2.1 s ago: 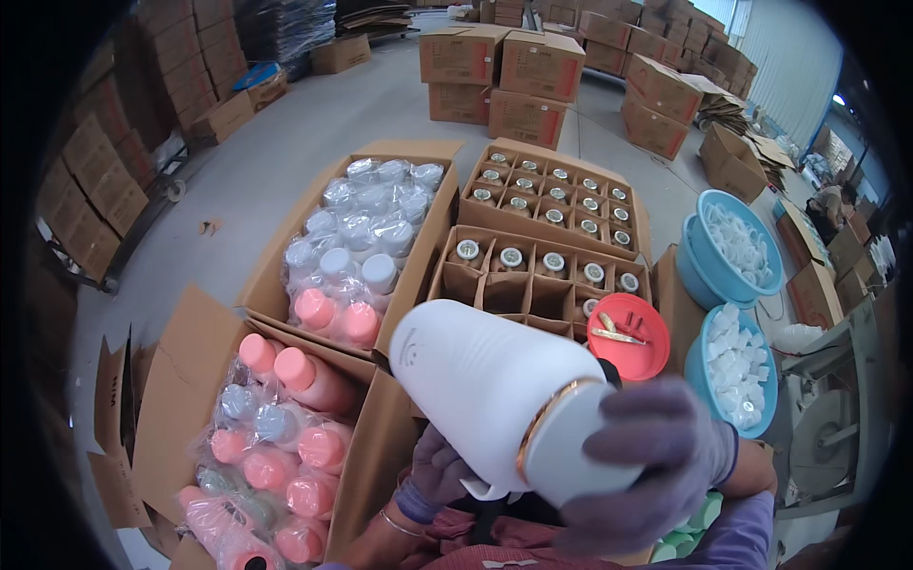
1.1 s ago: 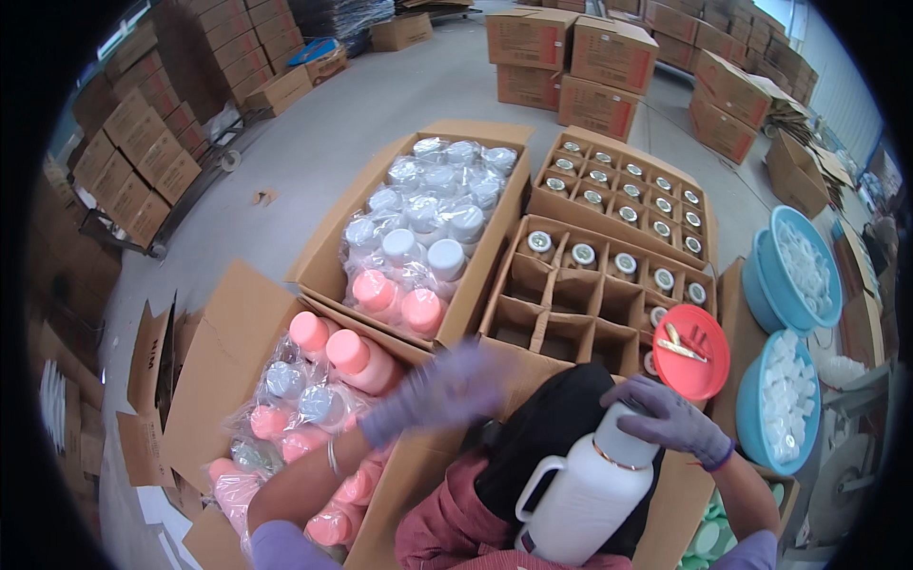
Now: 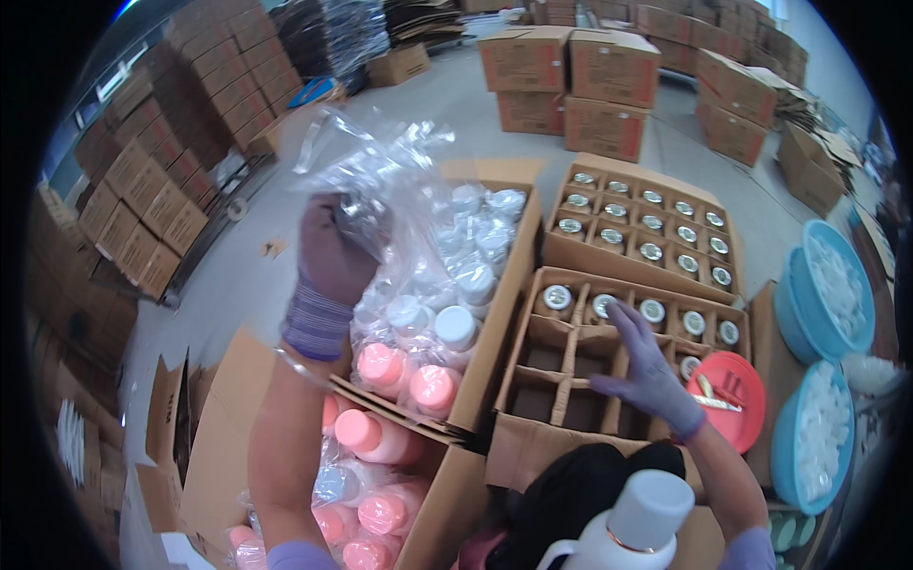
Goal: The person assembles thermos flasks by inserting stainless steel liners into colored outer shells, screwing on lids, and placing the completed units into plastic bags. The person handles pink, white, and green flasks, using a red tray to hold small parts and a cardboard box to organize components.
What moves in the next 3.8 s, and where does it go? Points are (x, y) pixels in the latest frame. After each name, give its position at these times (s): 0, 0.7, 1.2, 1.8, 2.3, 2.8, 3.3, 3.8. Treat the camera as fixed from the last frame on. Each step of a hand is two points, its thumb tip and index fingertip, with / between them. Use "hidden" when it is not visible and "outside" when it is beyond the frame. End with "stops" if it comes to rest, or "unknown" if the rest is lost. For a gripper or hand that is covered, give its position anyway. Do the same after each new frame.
white thermos flask: (628, 541) (628, 541) (628, 541) outside (395, 445) (409, 462) stops
clear plastic bag: (378, 185) (616, 412) (608, 559) outside (393, 450) (408, 459) stops
pink thermos flask: (392, 443) (392, 443) (392, 443) (392, 443) (392, 443) (370, 432) (368, 435) (358, 433)
pink cup lid: (357, 430) (357, 430) (357, 430) (357, 430) (357, 430) (357, 403) (634, 381) (734, 422)
left hand: (345, 208)/(351, 197) (555, 403)/(553, 380) outside (410, 562)/(423, 549) (378, 467)/(376, 462) (371, 407)/(345, 389) (363, 427)/(356, 416) (331, 411)/(318, 395)
right hand: (592, 385)/(610, 305) (661, 412)/(675, 406) outside outside (496, 507)/(489, 484) (486, 517)/(475, 490) (626, 415)/(633, 390) (690, 426)/(710, 400)

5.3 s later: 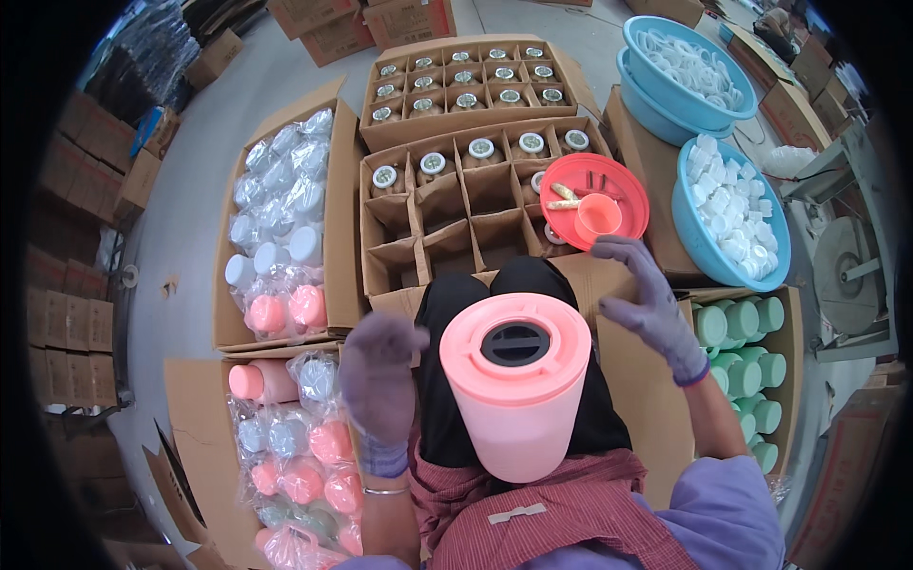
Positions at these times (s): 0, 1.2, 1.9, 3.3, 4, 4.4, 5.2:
pink thermos flask: (519, 406) (518, 398) (518, 398) (518, 398) (512, 406) (516, 419) (573, 417)
pink screw base with black center: (515, 346) (369, 226) (363, 216) (421, 222) (496, 327) (506, 345) (629, 351)
silver flask liner: (432, 165) (432, 165) (413, 145) (500, 363) hidden hidden hidden
left hand: (343, 362)/(387, 327) (352, 231)/(358, 227) (372, 225)/(405, 204) (367, 273)/(423, 211) (482, 362)/(487, 312) (478, 363)/(484, 324) (510, 438)/(514, 394)
right hand: (582, 344)/(579, 266) (441, 241)/(437, 225) (417, 168)/(406, 135) (440, 270)/(423, 192) (510, 275)/(480, 273) (509, 308)/(479, 309) (607, 339)/(581, 314)

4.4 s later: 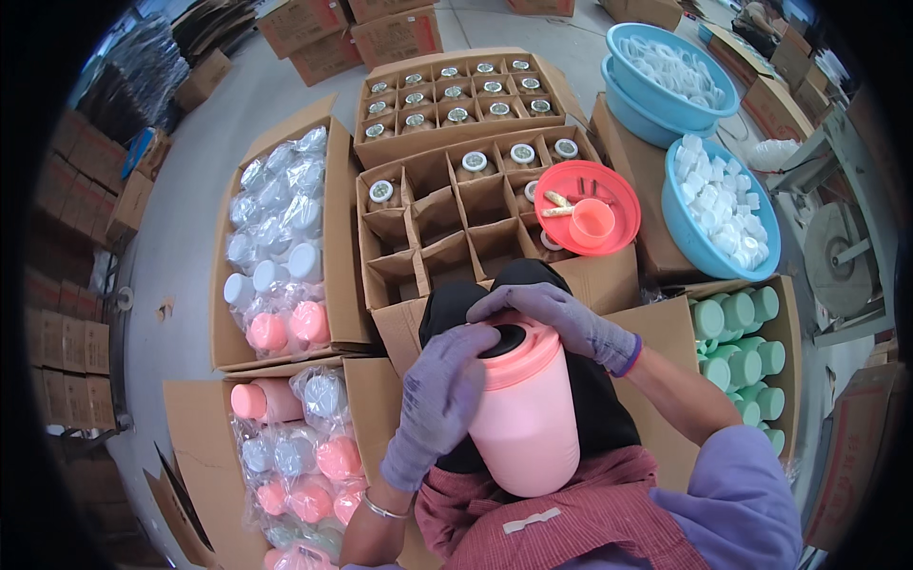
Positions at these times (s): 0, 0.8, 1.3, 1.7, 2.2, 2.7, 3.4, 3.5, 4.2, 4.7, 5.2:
pink thermos flask: (524, 420) (579, 414) (623, 416) (622, 424) (590, 430) (556, 455) (535, 357) (525, 350) (440, 342) (534, 413) (530, 427)
pink screw base with black center: (509, 346) (629, 341) (683, 363) (694, 403) (656, 391) (629, 448) (548, 246) (532, 230) hidden hidden hidden
thin gold ring: hidden hidden hidden hidden hidden hidden (541, 497) (541, 497) (558, 465) (604, 363) (537, 330)
left hand: (484, 365)/(486, 327) (520, 439)/(519, 397) (572, 443)/(573, 406) (563, 441)/(582, 409) (518, 424)/(525, 408) (498, 428)/(512, 425) (483, 403)/(486, 383) (494, 406)/(486, 376) (389, 434)/(383, 391) (471, 429)/(485, 456) (527, 377)/(513, 294)
right hand: (509, 310)/(480, 313) (608, 330)/(580, 311) (657, 316)/(631, 337) (675, 346)/(648, 357) (660, 405)/(642, 356) (635, 455)/(641, 432) (651, 404)/(654, 355) (618, 433)/(615, 384) (566, 491)/(564, 479) (626, 360)/(603, 372) (559, 286)/(559, 305)

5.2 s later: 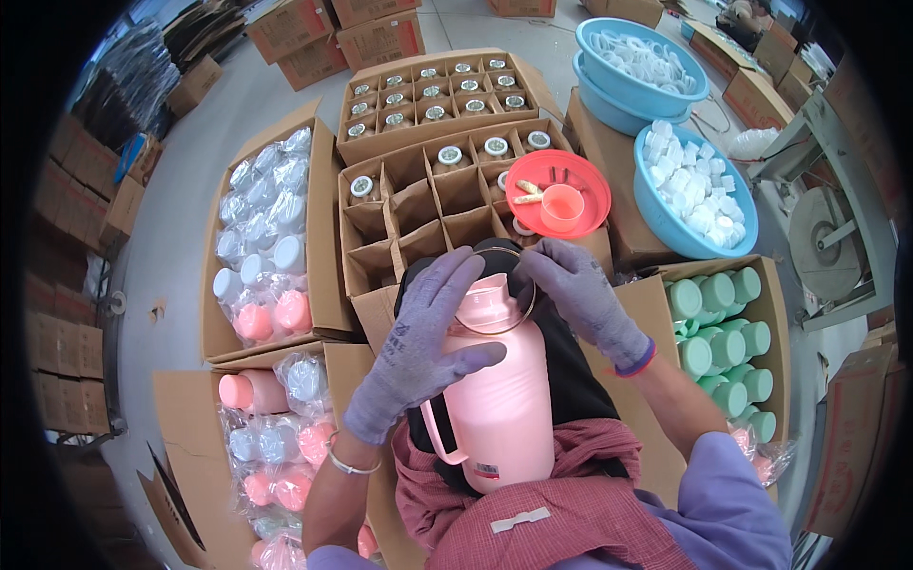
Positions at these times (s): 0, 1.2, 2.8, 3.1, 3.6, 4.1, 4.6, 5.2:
pink thermos flask: (499, 399) (482, 408) (493, 418) (485, 412) (496, 402) (499, 397) (523, 403) (531, 405)
silver flask liner: hidden (453, 333) (482, 330) (478, 323) (474, 315) (479, 312) hidden hidden
thin gold ring: (494, 291) (457, 368) (473, 383) (469, 362) (481, 348) (485, 343) (532, 356) (544, 368)
white stopper: hidden hidden hidden hidden hidden (694, 188) (543, 294) (551, 311)
left hand: (490, 343)/(475, 263) (439, 395)/(423, 350) (476, 415)/(446, 350) (458, 404)/(436, 353) (440, 419)/(440, 383) (446, 405)/(445, 373) (467, 403)/(479, 364) (468, 410)/(477, 366)
right hand: (522, 258)/(523, 278) (497, 399)/(491, 326) (465, 416)/(481, 374) (482, 417)/(488, 369) (679, 202)/(686, 184) (671, 196)/(683, 180) (535, 319)/(506, 269) (552, 344)/(516, 294)

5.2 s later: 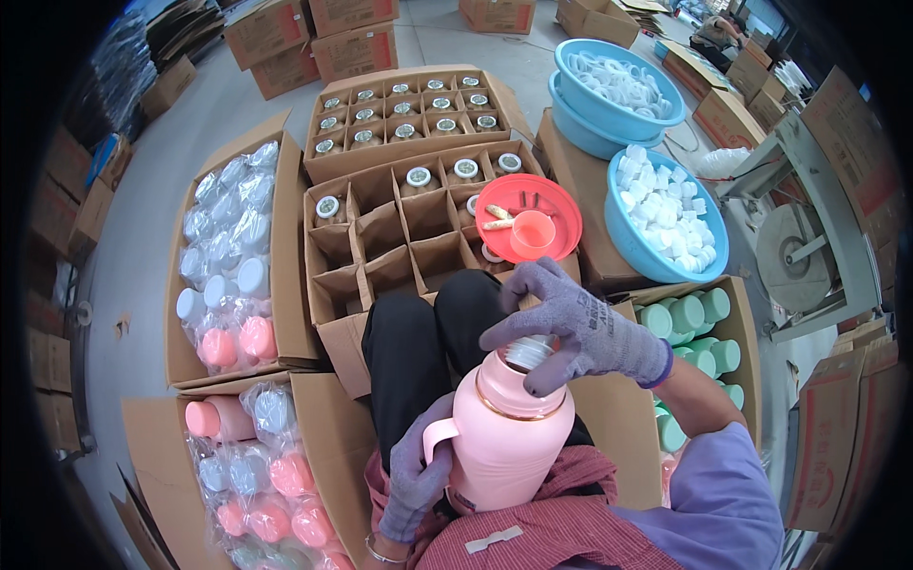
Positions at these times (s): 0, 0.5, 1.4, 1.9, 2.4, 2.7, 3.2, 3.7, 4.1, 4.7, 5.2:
pink thermos flask: (506, 439) (497, 438) (507, 441) (502, 448) (501, 444) (473, 436) (469, 396) (482, 426) (482, 426) (482, 426) (463, 449)
pink cup lid: (532, 234) (532, 234) (512, 365) (504, 372) (521, 344) (462, 345) (460, 341) (458, 345) (458, 345) (458, 345) (413, 360)
thin gold ring: (519, 405) (499, 393) (515, 390) (507, 392) (515, 380) (472, 381) (467, 380) (465, 381) (465, 381) (465, 381) (428, 390)
white stopper: (528, 351) (497, 345) hidden hidden hidden hidden hidden hidden hidden hidden hidden
clear plastic bag: (253, 232) (253, 232) (253, 232) (253, 232) (253, 232) (253, 232) (256, 239) (172, 161) (262, 204) (414, 324) (444, 418)
left hand: (444, 446)/(451, 402) (436, 438)/(440, 400) (446, 438)/(451, 400) (434, 445)/(432, 407) (516, 503)/(504, 457) (354, 421)/(367, 402) (264, 249)/(251, 256) (94, 182)/(104, 159) (357, 300)/(265, 242) (396, 447)/(386, 418) (400, 450)/(377, 408)
right hand: (529, 383)/(492, 335) (483, 361)/(450, 335) (485, 388)/(452, 347) (492, 375)/(450, 337) (520, 327)/(476, 331) (511, 294)/(515, 299) (429, 322)/(415, 292) (353, 239)/(342, 166) (337, 232)/(346, 226) (531, 417)/(535, 406) (562, 500)/(545, 488)

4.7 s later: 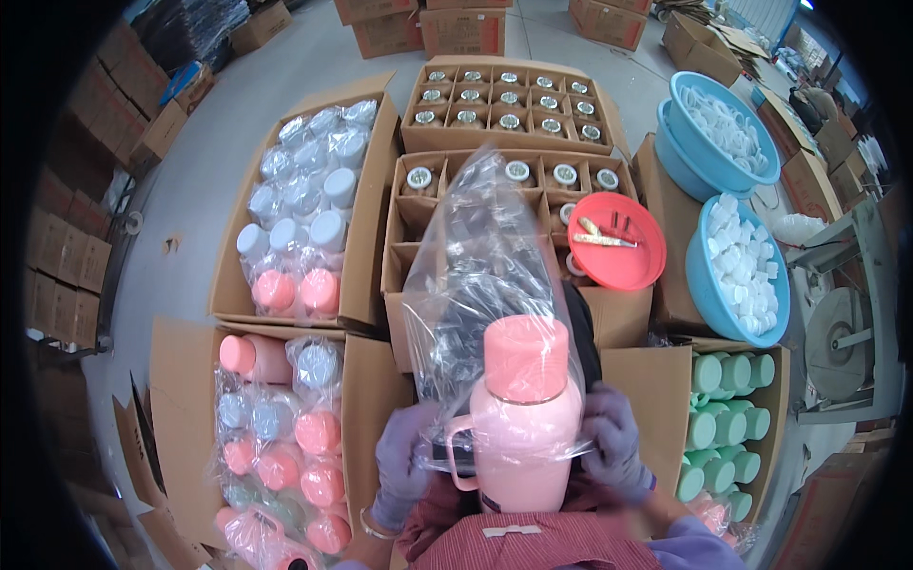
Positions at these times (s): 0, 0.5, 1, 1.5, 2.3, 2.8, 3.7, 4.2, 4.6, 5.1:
pink thermos flask: (525, 445) (506, 452) (239, 297) (223, 287) (236, 302) stops
pink cup lid: (525, 356) (483, 356) (182, 348) (190, 283) (236, 294) stops
thin gold ring: (526, 395) (490, 389) hidden hidden hidden hidden hidden hidden hidden hidden
clear plastic bag: (492, 321) (493, 417) (230, 305) (210, 275) (241, 286) stops
white thermos flask: (327, 255) (327, 255) (328, 253) (330, 251) (326, 266) (407, 201) (527, 414) (538, 412) (549, 408) (538, 402)
pale gray cup lid: (328, 229) (328, 229) (323, 230) (318, 231) (502, 180) (632, 258) stops
pale gray screw base with black center: hidden hidden hidden hidden hidden (500, 152) (494, 345) (509, 344) (526, 336) (536, 340)
left hand: (440, 436)/(438, 405) (442, 439)/(430, 393) (233, 365)/(238, 352) (250, 258)/(256, 262) (336, 253)/(332, 240) (292, 298)/(247, 245) (428, 338)/(447, 315) (454, 324)/(474, 307) (390, 333)/(421, 310) (464, 374)/(477, 306)
right hand: (577, 435)/(584, 425) (576, 520)/(563, 506) (335, 268)/(327, 245) (358, 258)/(344, 234) (499, 209)/(515, 156) (538, 176)/(515, 176) (547, 371)/(529, 347) (554, 366)/(544, 309) (576, 345)/(566, 297) (575, 357)/(575, 319)

